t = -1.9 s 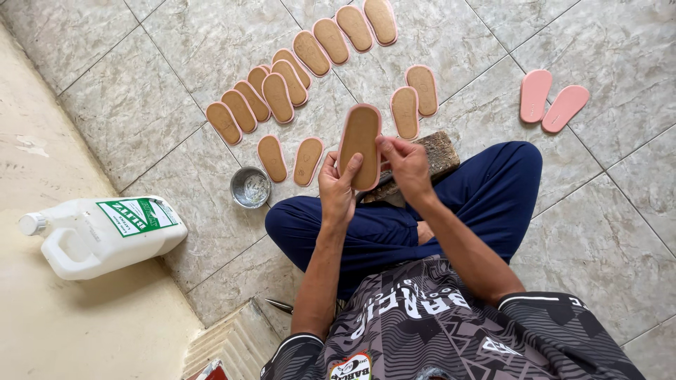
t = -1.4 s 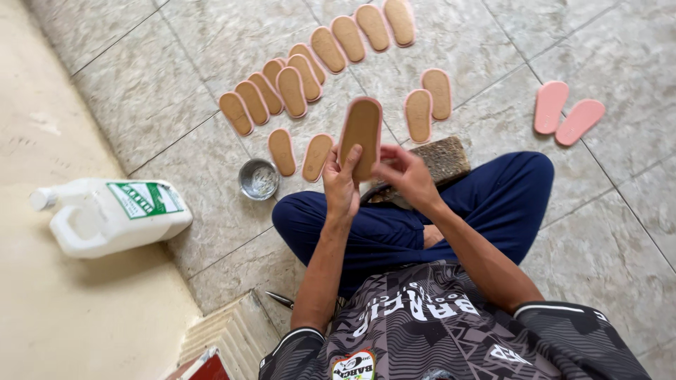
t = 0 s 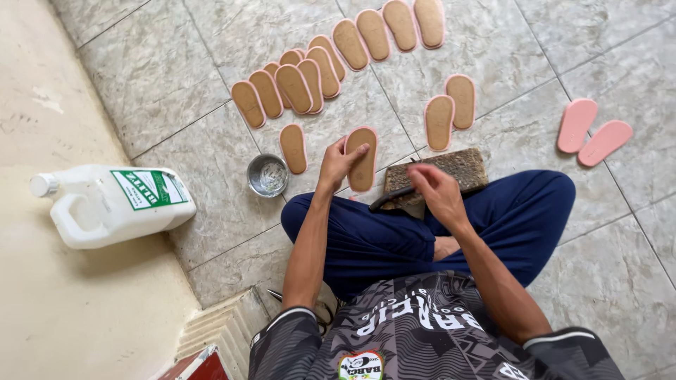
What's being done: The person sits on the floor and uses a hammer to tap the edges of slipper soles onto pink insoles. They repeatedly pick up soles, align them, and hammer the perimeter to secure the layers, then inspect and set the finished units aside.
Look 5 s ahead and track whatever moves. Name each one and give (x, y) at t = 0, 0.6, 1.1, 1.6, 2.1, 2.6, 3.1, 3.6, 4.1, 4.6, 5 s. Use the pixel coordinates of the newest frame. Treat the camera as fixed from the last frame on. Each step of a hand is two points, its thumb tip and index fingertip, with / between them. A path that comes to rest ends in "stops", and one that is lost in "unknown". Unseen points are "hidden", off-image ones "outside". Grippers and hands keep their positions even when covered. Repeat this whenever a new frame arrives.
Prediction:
tan sole with pink rim: (361, 158) (378, 161) (400, 192) (396, 176) (363, 151) (279, 132) (280, 96) stops
tan sole with pink rim: (293, 149) (293, 149) (293, 149) (293, 149) (293, 149) (293, 149) (308, 145) (384, 168) (367, 147) (399, 185) (393, 165)
left hand: (367, 147)/(364, 139) (375, 149)/(373, 134) (399, 196)/(399, 174) (397, 170)/(398, 157) (354, 147)/(346, 137) (279, 134)/(272, 129) (317, 145)/(290, 135) (373, 161)/(369, 150) (354, 145)/(343, 137) (391, 187)/(391, 174) (388, 171)/(388, 160)
right hand: (413, 174)/(408, 170) (398, 164)/(393, 168) (405, 159)/(404, 147) (415, 156)/(402, 154) (406, 198)/(395, 201) (430, 204)/(422, 204) (424, 204)/(417, 209) (409, 147)/(401, 147) (404, 174)/(398, 178) (418, 140)/(407, 136) (414, 151)/(400, 152)

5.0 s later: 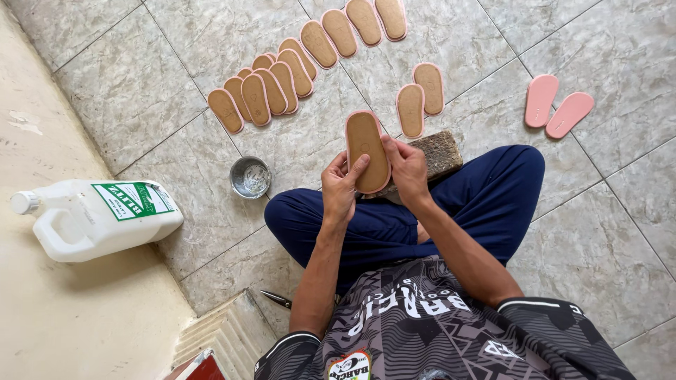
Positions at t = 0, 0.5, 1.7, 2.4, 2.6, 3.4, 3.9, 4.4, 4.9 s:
tan sole with pink rim: (367, 152) (351, 141) (238, 109) stops
tan sole with pink rim: (410, 111) (410, 111) (410, 111) (386, 111) (368, 108) stops
tan sole with pink rim: (429, 88) (429, 88) (429, 88) (429, 88) (429, 88) (420, 157) (413, 194) (415, 193) (416, 179)
left hand: (365, 160)/(365, 150) (349, 151)/(346, 144) (339, 121)/(331, 112) (379, 125)/(369, 92) (385, 108)/(415, 87) (439, 152)/(435, 140) (440, 191)/(433, 176) (438, 185)/(432, 175) (427, 163)/(422, 148)
right hand: (389, 138)/(376, 142) (380, 143)/(373, 144) (462, 172)/(464, 178) (452, 181)/(449, 179) (439, 182)/(444, 190) (471, 151)/(474, 154) (461, 166)/(458, 145) (456, 174)/(457, 158) (459, 165)/(464, 168)

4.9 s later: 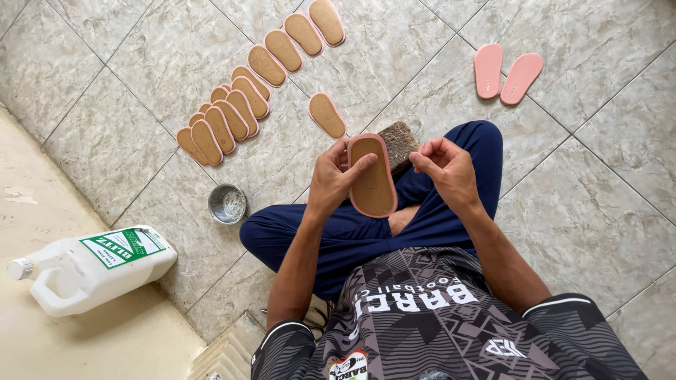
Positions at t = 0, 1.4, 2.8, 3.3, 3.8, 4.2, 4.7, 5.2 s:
tan sole with pink rim: (371, 175) (361, 152) (381, 195) (391, 174) (376, 179) (363, 182) stops
left hand: (375, 158)/(372, 144) (349, 176)/(338, 165) (370, 210)/(360, 198) (376, 187)/(366, 175) (357, 192)/(350, 181) (345, 199)/(338, 191) (345, 204)/(339, 198) (349, 205)/(342, 199)
right hand: (414, 152)/(420, 154) (395, 145)/(404, 126) (414, 158)/(412, 144) (423, 149)/(431, 127) (416, 154)/(415, 139) (388, 160)/(394, 142) (376, 167)/(383, 142) (376, 176)/(380, 147)

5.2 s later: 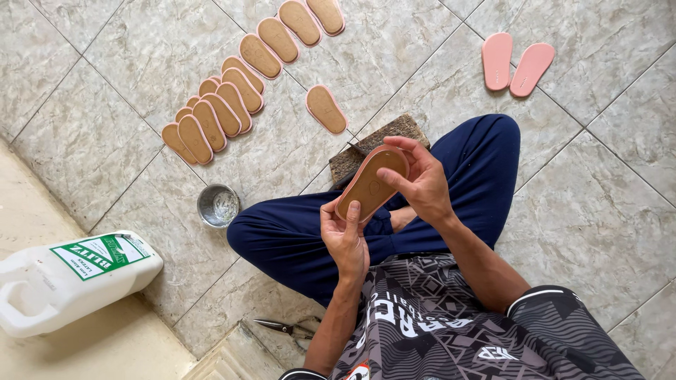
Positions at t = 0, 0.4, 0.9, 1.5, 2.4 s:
tan sole with pink rim: (372, 184) (371, 183) (368, 184) (358, 172) (344, 154)
dark metal hammer: (358, 151) (358, 151) (358, 151) (393, 141) (430, 130)
left hand: (352, 205)/(345, 199) (352, 204)/(345, 200) (358, 210)/(348, 205) (343, 197)/(340, 193) (362, 168)/(354, 157)
right hand: (383, 173)/(386, 142) (382, 165)/(381, 140) (389, 155)/(391, 152) (429, 163)/(416, 180) (417, 140)/(418, 136)

